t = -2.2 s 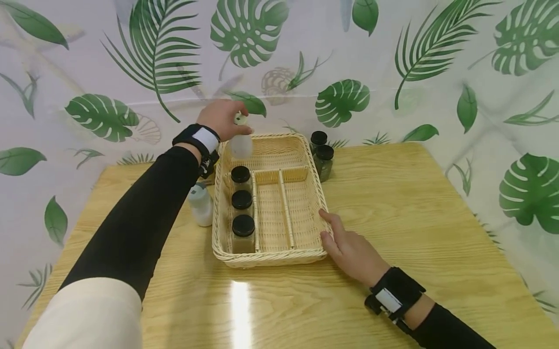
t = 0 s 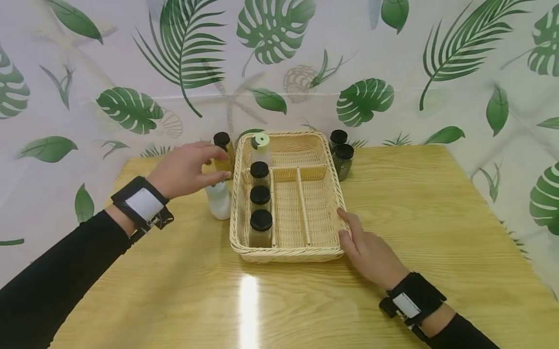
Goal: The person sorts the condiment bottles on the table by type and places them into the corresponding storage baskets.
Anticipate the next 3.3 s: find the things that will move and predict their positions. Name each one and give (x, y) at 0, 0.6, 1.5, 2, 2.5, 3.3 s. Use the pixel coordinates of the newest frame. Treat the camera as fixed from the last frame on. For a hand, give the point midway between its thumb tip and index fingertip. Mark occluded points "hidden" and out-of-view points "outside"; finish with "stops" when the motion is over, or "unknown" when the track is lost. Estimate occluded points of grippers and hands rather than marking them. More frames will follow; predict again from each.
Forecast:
white shaker with light blue lid: (218, 201) (219, 199) (216, 194) (211, 167) (213, 145) (248, 130)
left hand: (242, 170) (239, 186) (233, 186) (227, 161) (230, 138) (265, 122)

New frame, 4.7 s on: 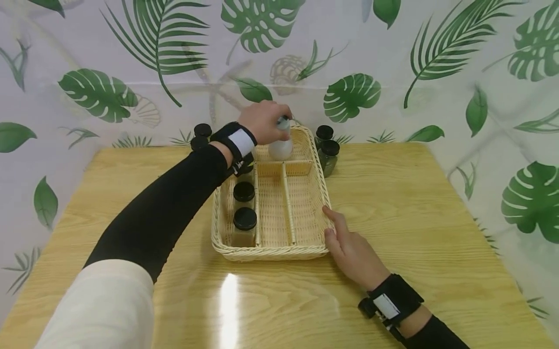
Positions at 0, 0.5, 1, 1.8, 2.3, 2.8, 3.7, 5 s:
left hand: (299, 131) (304, 137) (304, 142) (307, 147) (307, 139) (256, 166) (233, 244) (235, 242)
right hand: (329, 215) (331, 217) (330, 217) (331, 217) (330, 216) (326, 215) (332, 157) (340, 144)

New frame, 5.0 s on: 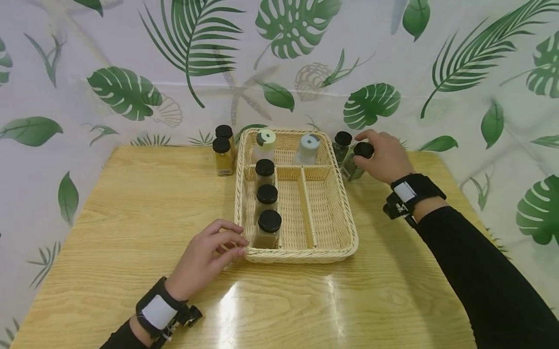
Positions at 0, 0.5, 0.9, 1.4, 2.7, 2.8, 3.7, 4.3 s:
black-lidded jar of green herbs: (357, 162) (360, 160) (341, 171) (316, 193) (298, 227) stops
right hand: (359, 150) (361, 146) (343, 156) (317, 173) (304, 217) stops

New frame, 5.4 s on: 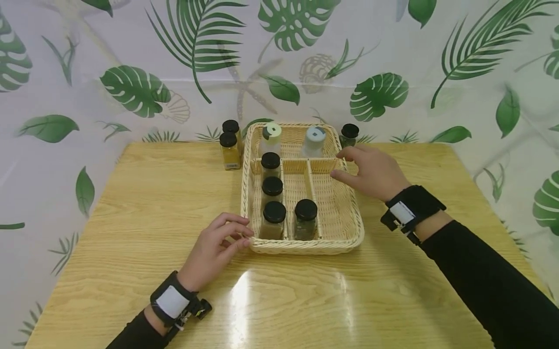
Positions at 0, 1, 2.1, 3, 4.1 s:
right hand: (339, 167) (352, 144) (346, 130) (344, 135) (355, 137)

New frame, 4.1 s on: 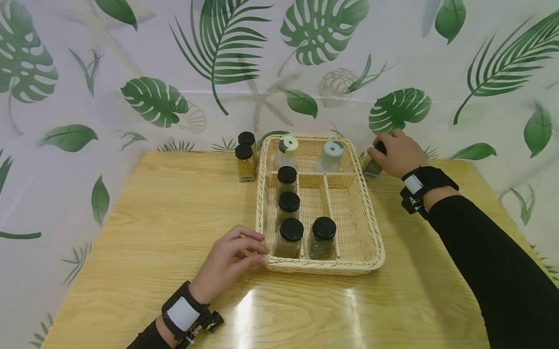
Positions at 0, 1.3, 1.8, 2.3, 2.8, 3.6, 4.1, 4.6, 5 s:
black-lidded jar of green herbs: (374, 161) (372, 164) (358, 167) (340, 174) (327, 179) (315, 187) (314, 190) stops
right hand: (373, 150) (371, 153) (356, 156) (340, 162) (327, 167) (313, 177) (312, 180) stops

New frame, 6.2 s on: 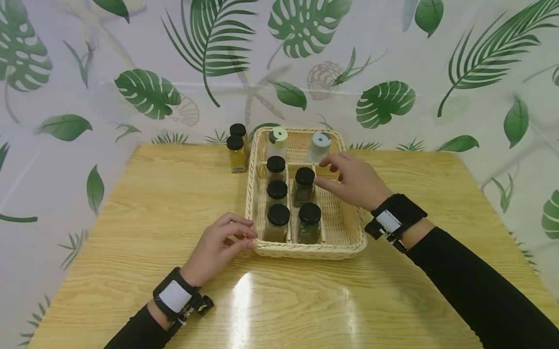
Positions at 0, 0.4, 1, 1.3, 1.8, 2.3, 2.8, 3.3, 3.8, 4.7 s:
black-lidded jar of yellow spice: (237, 154) (237, 154) (237, 154) (237, 154) (237, 155) (236, 154) (236, 156) (235, 139) (269, 129) (342, 177)
left hand: (266, 236) (267, 236) (263, 216) (250, 162) (254, 148) (256, 147) (254, 145) (252, 130) (287, 122) (358, 171)
right hand: (323, 175) (361, 217) (369, 234) stops

